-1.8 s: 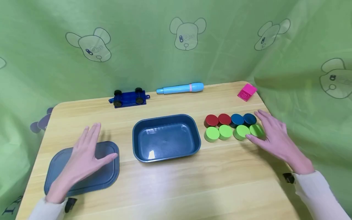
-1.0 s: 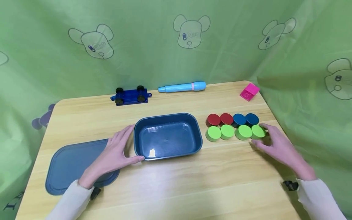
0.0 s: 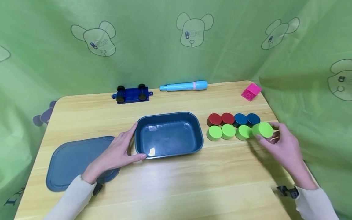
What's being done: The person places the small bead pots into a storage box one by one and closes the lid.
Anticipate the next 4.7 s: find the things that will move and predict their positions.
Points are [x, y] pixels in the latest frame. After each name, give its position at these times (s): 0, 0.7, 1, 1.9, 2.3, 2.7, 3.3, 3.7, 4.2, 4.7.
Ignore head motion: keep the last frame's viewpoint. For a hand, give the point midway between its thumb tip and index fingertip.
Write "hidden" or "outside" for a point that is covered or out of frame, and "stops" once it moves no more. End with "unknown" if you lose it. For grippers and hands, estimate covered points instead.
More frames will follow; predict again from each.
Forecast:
lime green bead pot: [263, 130] [220, 127] [202, 123] [162, 127] [154, 129] [149, 128] [147, 129] stops
right hand: [269, 130] [227, 126] [210, 123] [170, 127] [163, 128] [161, 128] [161, 128] [167, 125] [185, 116] [210, 114]

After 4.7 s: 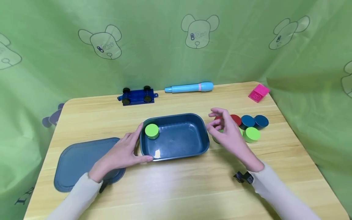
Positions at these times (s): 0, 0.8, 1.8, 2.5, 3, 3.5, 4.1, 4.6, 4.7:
lime green bead pot: [251, 135] [251, 135] [251, 135] [253, 137] [246, 129] [226, 122] [195, 122] [176, 125] [174, 125]
right hand: [216, 117] [252, 129] [256, 133] [259, 135] [252, 128] [233, 121] [202, 122] [183, 125] [182, 126]

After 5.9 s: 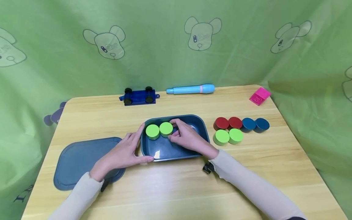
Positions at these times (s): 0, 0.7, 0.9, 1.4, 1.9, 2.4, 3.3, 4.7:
lime green bead pot: [235, 136] [235, 136] [235, 136] [235, 136] [236, 136] [237, 138] [218, 126] [182, 128]
right hand: [178, 129] [200, 125] [211, 126] [243, 129] [246, 135] [243, 136] [225, 126] [190, 127]

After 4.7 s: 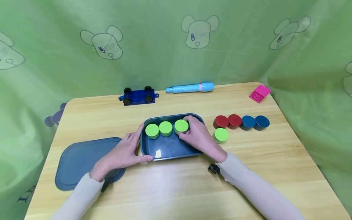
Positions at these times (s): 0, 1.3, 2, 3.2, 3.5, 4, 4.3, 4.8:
lime green bead pot: [221, 136] [221, 136] [221, 136] [221, 132] [215, 126] [197, 125] [194, 127] [193, 128]
right hand: [189, 125] [201, 124] [233, 129] [228, 132] [223, 127] [205, 125] [201, 126] [202, 127]

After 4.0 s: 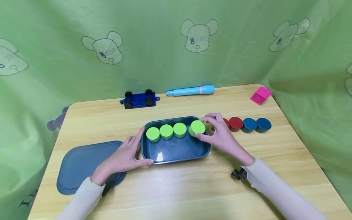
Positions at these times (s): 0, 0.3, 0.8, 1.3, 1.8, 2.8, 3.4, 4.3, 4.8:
blue bead pot: [263, 125] [263, 125] [263, 125] [263, 125] [263, 125] [263, 125] [263, 125] [264, 124] [270, 123]
right hand: [205, 128] [202, 129] [203, 130] [203, 132] [206, 129] [249, 116] [268, 117] [270, 124] [278, 123]

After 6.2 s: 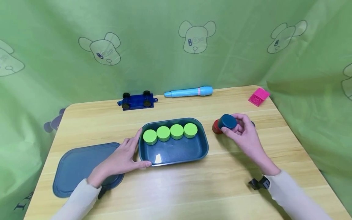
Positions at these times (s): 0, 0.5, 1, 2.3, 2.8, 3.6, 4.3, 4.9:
blue bead pot: [228, 123] [200, 131] [175, 143] [150, 151] stops
right hand: [235, 122] [206, 132] [183, 144] [165, 151] [168, 148] [195, 136] [247, 121] [259, 123]

